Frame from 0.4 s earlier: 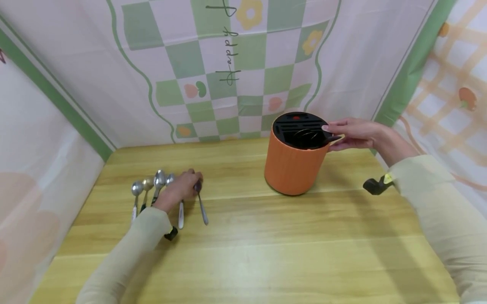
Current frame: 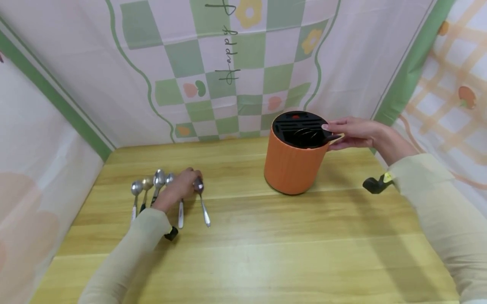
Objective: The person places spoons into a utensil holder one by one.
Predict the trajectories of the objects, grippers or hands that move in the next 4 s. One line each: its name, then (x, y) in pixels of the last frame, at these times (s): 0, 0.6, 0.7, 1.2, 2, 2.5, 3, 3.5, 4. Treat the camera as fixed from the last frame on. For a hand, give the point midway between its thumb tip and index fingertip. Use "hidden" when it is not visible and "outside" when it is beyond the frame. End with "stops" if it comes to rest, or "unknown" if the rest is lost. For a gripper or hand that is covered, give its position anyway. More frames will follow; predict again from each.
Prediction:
all-metal silver spoon: (202, 203) (207, 207) (208, 208) (210, 207) (225, 197) (239, 186) (257, 162) (272, 141) (285, 127)
left hand: (211, 187) (215, 183) (216, 184) (221, 182) (232, 175) (241, 164) (256, 143) (270, 124) (285, 110)

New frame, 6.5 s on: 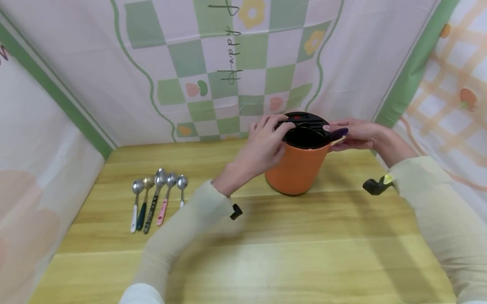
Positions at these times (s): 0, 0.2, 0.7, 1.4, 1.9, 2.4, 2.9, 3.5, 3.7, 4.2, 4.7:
white-handled spoon: (183, 198) (183, 198) (183, 198) (183, 198) (183, 198) (177, 203) (182, 202) (188, 190) (190, 186) (204, 181) (221, 169)
left hand: (299, 134) (284, 139) (249, 158) (203, 182) (190, 197) (194, 206) (196, 207) (201, 196) (204, 191) (218, 182) (234, 169)

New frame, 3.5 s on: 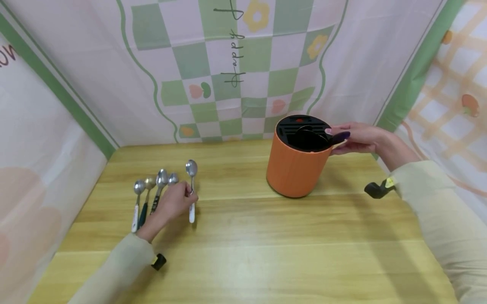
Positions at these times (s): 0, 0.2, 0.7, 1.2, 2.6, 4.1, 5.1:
white-handled spoon: (192, 191) (194, 187) (209, 183) (225, 172) (275, 134) (293, 128) (301, 136)
left hand: (202, 196) (206, 191) (220, 183) (236, 171) (285, 136) (305, 128) (307, 138)

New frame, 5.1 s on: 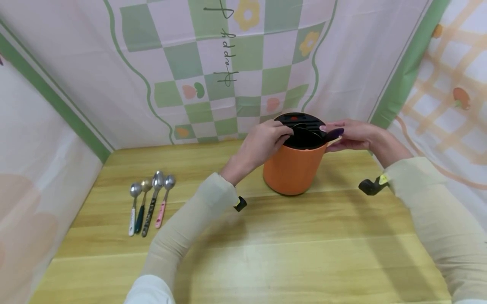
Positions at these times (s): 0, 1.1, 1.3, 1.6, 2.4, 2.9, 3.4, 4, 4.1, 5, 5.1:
pink-handled spoon: (164, 202) (164, 202) (164, 202) (164, 202) (164, 202) (160, 200) (159, 195) (165, 186) (168, 184) (191, 171) (193, 168)
left hand: (301, 136) (261, 147) (240, 155) (214, 165) (178, 196) (177, 201) (179, 203) (192, 188) (195, 187) (215, 175) (218, 173)

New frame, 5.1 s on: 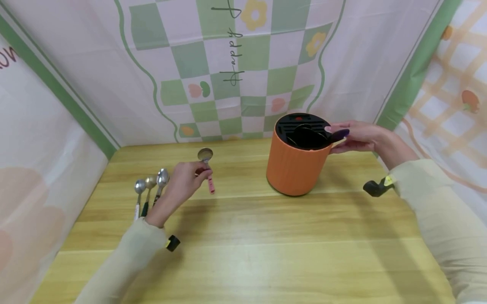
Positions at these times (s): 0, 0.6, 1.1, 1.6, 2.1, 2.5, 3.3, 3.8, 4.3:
pink-handled spoon: (208, 171) (224, 157) (244, 137) (265, 122) (284, 114) (288, 122) (293, 131) (297, 138) hidden
left hand: (222, 172) (237, 158) (257, 138) (279, 123) (297, 114) (301, 124) (304, 133) (306, 139) (306, 142)

